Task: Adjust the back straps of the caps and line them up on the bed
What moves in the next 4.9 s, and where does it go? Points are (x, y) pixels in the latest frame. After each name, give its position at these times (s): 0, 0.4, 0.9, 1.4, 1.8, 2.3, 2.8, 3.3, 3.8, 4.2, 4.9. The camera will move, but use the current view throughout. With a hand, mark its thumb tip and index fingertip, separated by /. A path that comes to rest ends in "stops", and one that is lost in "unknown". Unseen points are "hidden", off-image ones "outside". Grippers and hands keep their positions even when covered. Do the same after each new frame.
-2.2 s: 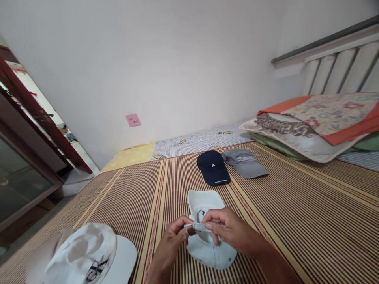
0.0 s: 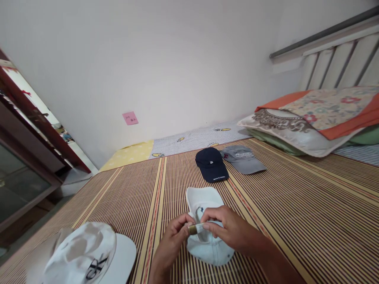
left hand: (193, 223)/(193, 231) (194, 224)/(195, 228) (193, 227)/(193, 227) (193, 222)/(191, 223) (200, 229)/(194, 224) (197, 229)/(196, 228) (197, 226)/(196, 226) (200, 229)/(198, 235) (199, 227)/(195, 231) (201, 231)/(197, 234) (201, 229)/(197, 231)
right hand: (205, 227)/(205, 234) (204, 224)/(206, 231) (203, 227)/(206, 234) (203, 223)/(205, 230) (202, 222)/(205, 228) (204, 227)/(206, 232) (203, 228)/(205, 232) (206, 230)/(206, 232) (208, 221)/(204, 221) (207, 232)/(207, 236) (293, 173)/(280, 158)

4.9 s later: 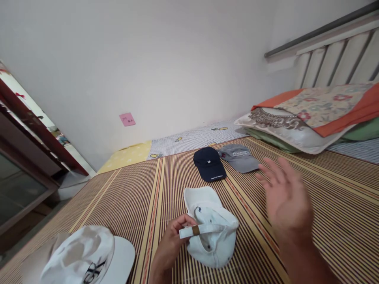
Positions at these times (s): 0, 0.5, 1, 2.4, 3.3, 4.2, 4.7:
pale blue baseball cap: (209, 227) (203, 222) (204, 221) (206, 223) stops
left hand: (197, 229)/(194, 231) (186, 221)/(184, 222) (188, 221)/(186, 225) (198, 227)/(195, 233) (197, 229)/(198, 229) (195, 234)/(195, 224) (196, 234)/(193, 228)
right hand: (286, 171)/(273, 157) (225, 222)/(223, 224) unknown

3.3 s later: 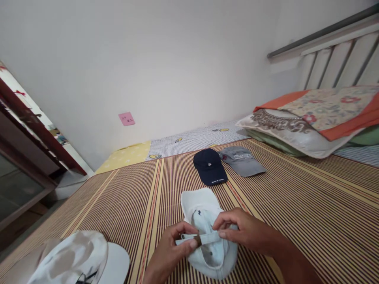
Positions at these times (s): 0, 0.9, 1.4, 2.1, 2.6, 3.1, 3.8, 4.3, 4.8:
left hand: (198, 240)/(198, 239) (195, 246)/(195, 234) (196, 246)/(193, 238) (203, 251)/(199, 239) (203, 251)/(198, 240) (201, 249)/(198, 234) (196, 244)/(196, 241) (202, 248)/(197, 245) (201, 240)/(198, 247)
right hand: (220, 234)/(215, 233) (215, 249)/(202, 234) (206, 232)/(200, 230) (211, 238)/(211, 243) (208, 238)/(209, 245) (218, 230)/(214, 235) (224, 241)/(216, 237) (222, 242)/(220, 243) (223, 238)/(219, 239)

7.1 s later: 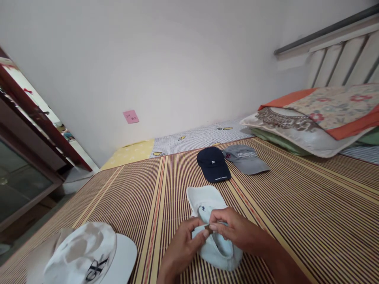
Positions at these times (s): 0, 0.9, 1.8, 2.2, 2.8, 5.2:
pale blue baseball cap: (213, 228) (214, 232) (211, 234) (211, 237) (218, 239) (210, 220)
right hand: (209, 226)/(217, 233) (228, 227)/(230, 230) (224, 213)/(215, 202) (223, 212)/(218, 212) (221, 206)/(220, 209) (236, 188)/(214, 190)

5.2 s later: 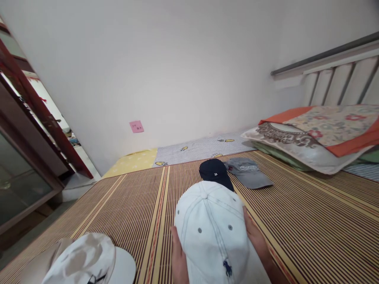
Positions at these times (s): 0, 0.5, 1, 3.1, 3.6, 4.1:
pale blue baseball cap: (214, 235) (218, 236) (216, 235) (254, 228) (258, 228) (242, 223)
left hand: (192, 229)/(196, 217) (199, 226)/(204, 217) (170, 225)/(192, 215) (237, 278)/(248, 248) unknown
right hand: (240, 202)/(218, 203) (247, 202)/(215, 203) (240, 201)/(214, 203) (280, 192)/(262, 192) (306, 192)/(255, 182) (301, 195)/(250, 192)

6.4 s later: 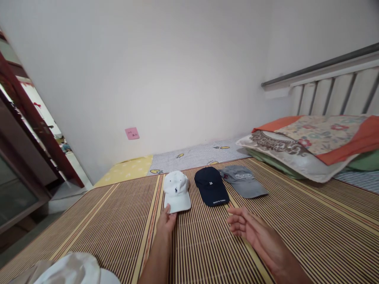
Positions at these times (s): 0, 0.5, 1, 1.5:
left hand: (170, 203)/(170, 200) (181, 211)/(177, 205) (182, 213)/(177, 207) (183, 211)/(183, 209)
right hand: (242, 208)/(230, 212) (239, 210)/(226, 212) (235, 214)/(226, 214) (239, 210)/(230, 212)

